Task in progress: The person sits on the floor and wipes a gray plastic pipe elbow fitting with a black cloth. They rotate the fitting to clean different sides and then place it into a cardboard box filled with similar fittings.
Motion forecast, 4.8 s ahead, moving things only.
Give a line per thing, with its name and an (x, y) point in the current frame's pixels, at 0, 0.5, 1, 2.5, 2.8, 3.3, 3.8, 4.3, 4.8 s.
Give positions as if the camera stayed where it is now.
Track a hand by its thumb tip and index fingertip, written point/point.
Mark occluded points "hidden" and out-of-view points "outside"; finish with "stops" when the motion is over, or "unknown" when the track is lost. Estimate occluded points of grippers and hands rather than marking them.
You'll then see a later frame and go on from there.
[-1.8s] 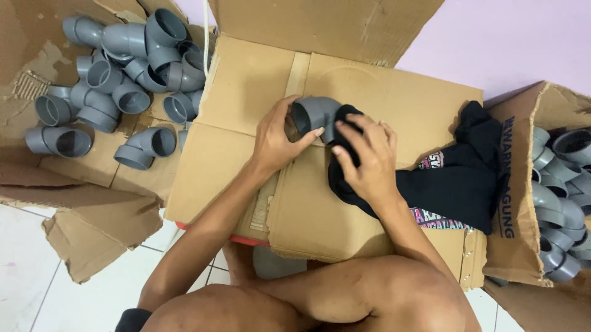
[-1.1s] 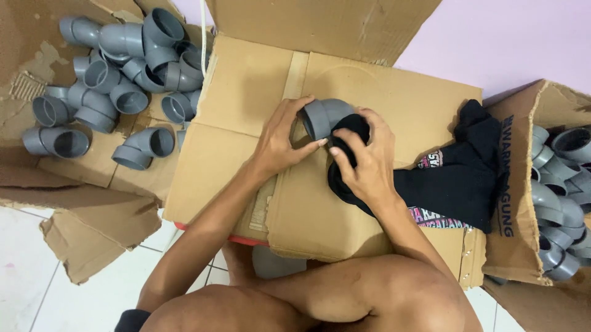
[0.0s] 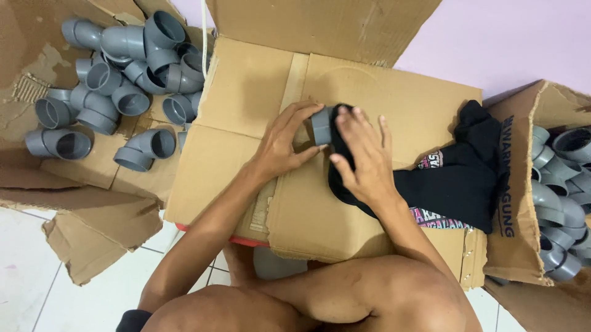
gray plastic pipe elbow: (324, 124) (328, 119) (332, 117) (319, 112) (314, 120) (314, 113) (320, 122) (323, 121) (330, 123)
left hand: (324, 144)/(325, 104) (322, 146)/(325, 105) (325, 147)/(322, 106) (323, 145)/(307, 106) (323, 144)/(306, 109) (326, 146)/(309, 107) (323, 148)/(307, 111) (321, 146)/(314, 105) (320, 148)/(320, 107)
right hand: (330, 156)/(337, 118) (321, 166)/(330, 132) (308, 178)/(306, 148) (313, 169)/(314, 132) (320, 162)/(324, 124) (315, 165)/(314, 131) (325, 156)/(334, 132) (328, 152)/(336, 133) (337, 143)/(350, 140)

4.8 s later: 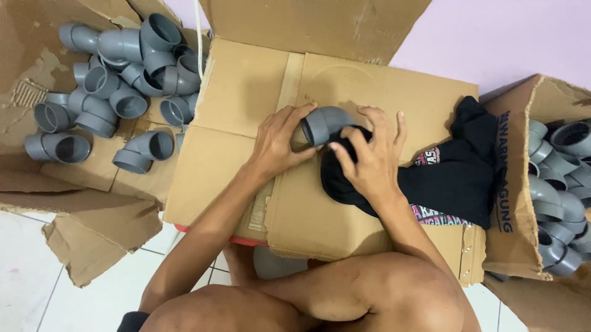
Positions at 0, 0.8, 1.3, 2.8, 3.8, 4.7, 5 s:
gray plastic pipe elbow: (326, 122) (319, 114) (320, 126) (325, 122) (319, 124) (319, 122) (314, 119)
left hand: (316, 147)/(315, 106) (309, 137)/(310, 95) (309, 135)/(320, 106) (318, 158)/(321, 118) (319, 149)/(305, 112) (318, 150)/(307, 108) (316, 143)/(298, 110)
right hand: (332, 142)/(346, 138) (322, 155)/(328, 122) (323, 156)/(334, 116) (306, 175)/(307, 139) (337, 143)/(342, 124) (322, 156)/(327, 144) (323, 152)/(325, 137)

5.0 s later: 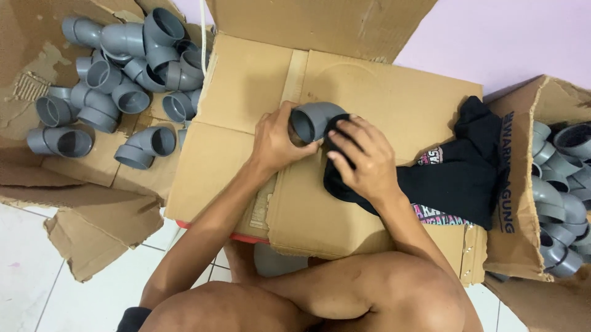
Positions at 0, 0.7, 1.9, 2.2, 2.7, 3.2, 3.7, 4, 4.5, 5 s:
gray plastic pipe elbow: (318, 117) (322, 116) (318, 132) (317, 130) (328, 124) (318, 131) (317, 120) (316, 118) (315, 116) (319, 120)
left hand: (319, 142)/(301, 108) (319, 139)/(302, 102) (306, 141)/(326, 110) (306, 142)/(324, 112) (320, 149)/(322, 108) (320, 147)/(326, 110) (320, 146)/(315, 102) (320, 146)/(309, 104) (322, 146)/(304, 114) (320, 145)/(306, 110)
right hand: (326, 150)/(328, 135) (344, 135)/(349, 115) (324, 158)/(327, 123) (321, 162)/(322, 135) (337, 154)/(333, 141) (325, 156)/(323, 123) (318, 162)/(323, 123) (324, 154)/(328, 117) (319, 160)/(318, 126) (329, 151)/(332, 129)

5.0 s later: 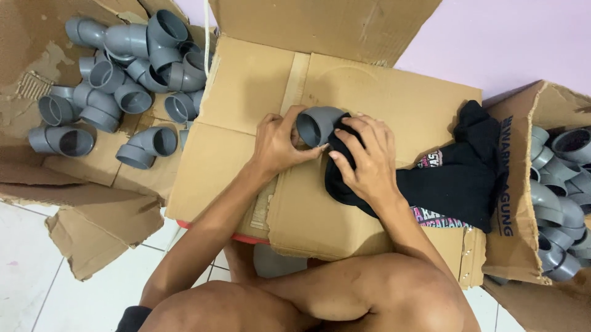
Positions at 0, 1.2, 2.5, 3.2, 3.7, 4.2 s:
gray plastic pipe elbow: (320, 122) (324, 121) (324, 121) (328, 134) (319, 137) (323, 125)
left hand: (321, 147)/(308, 112) (322, 149)/(315, 102) (322, 144)/(317, 97) (316, 151)/(327, 113) (320, 150)/(327, 115) (326, 155)/(324, 118)
right hand: (331, 153)/(333, 131) (336, 149)/(339, 136) (332, 153)/(340, 117) (338, 151)/(344, 117) (321, 168)/(319, 132) (312, 174)/(311, 144)

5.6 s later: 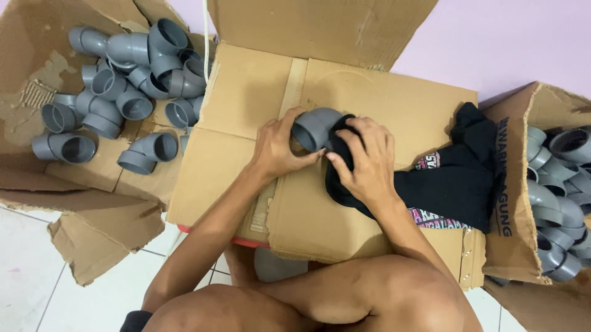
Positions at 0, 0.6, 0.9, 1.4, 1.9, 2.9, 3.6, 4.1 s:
left hand: (320, 155)/(306, 111) (320, 150)/(307, 107) (319, 150)/(306, 106) (321, 152)/(306, 108) (319, 147)/(301, 106) (319, 139)/(294, 109) (316, 136)/(289, 111) (321, 143)/(301, 105)
right hand: (328, 154)/(336, 131) (325, 156)/(331, 142) (323, 156)/(329, 138) (339, 148)/(341, 135) (327, 155)/(326, 132) (339, 143)/(342, 121) (330, 149)/(331, 125) (332, 151)/(333, 124)

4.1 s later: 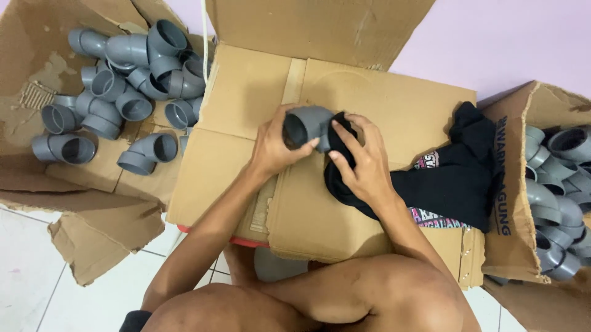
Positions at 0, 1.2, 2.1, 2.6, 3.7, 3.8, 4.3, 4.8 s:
gray plastic pipe elbow: (312, 124) (326, 138) (316, 122) (313, 123) (318, 127) (319, 127) (316, 125) (313, 124)
left hand: (320, 141)/(301, 103) (317, 158)/(323, 122) (322, 154)/(313, 111) (321, 154)/(303, 116) (323, 156)/(307, 117) (323, 156)/(306, 118) (321, 153)/(305, 114) (316, 146)/(300, 111)
right hand: (332, 149)/(332, 122) (342, 146)/(345, 118) (320, 163)/(316, 133) (318, 163)/(315, 131) (330, 153)/(337, 139) (338, 146)/(344, 134) (326, 154)/(329, 136) (338, 143)/(340, 116)

